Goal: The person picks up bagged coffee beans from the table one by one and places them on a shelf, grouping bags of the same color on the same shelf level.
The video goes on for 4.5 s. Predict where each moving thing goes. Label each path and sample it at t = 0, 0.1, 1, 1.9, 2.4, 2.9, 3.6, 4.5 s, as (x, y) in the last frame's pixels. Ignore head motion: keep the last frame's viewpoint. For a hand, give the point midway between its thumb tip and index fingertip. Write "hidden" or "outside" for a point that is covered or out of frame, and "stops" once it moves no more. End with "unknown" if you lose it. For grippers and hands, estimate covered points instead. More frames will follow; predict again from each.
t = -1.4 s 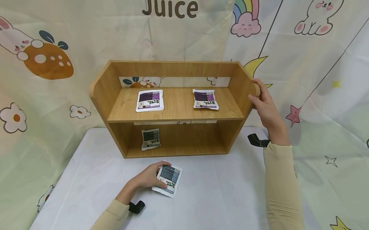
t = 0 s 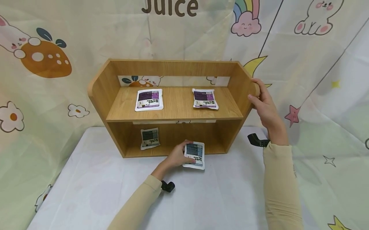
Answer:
white and teal coffee bean bag: (194, 155) (196, 153) (198, 138) stops
left hand: (196, 152) (197, 150) (198, 136) (198, 133) (198, 134) (198, 134) (194, 134) (178, 162)

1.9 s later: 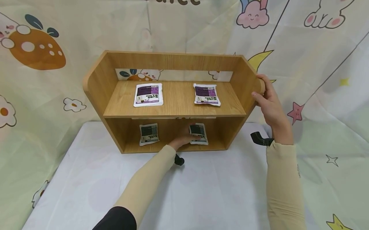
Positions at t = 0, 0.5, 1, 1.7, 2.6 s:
left hand: (199, 130) (199, 131) (199, 131) (195, 131) (178, 159)

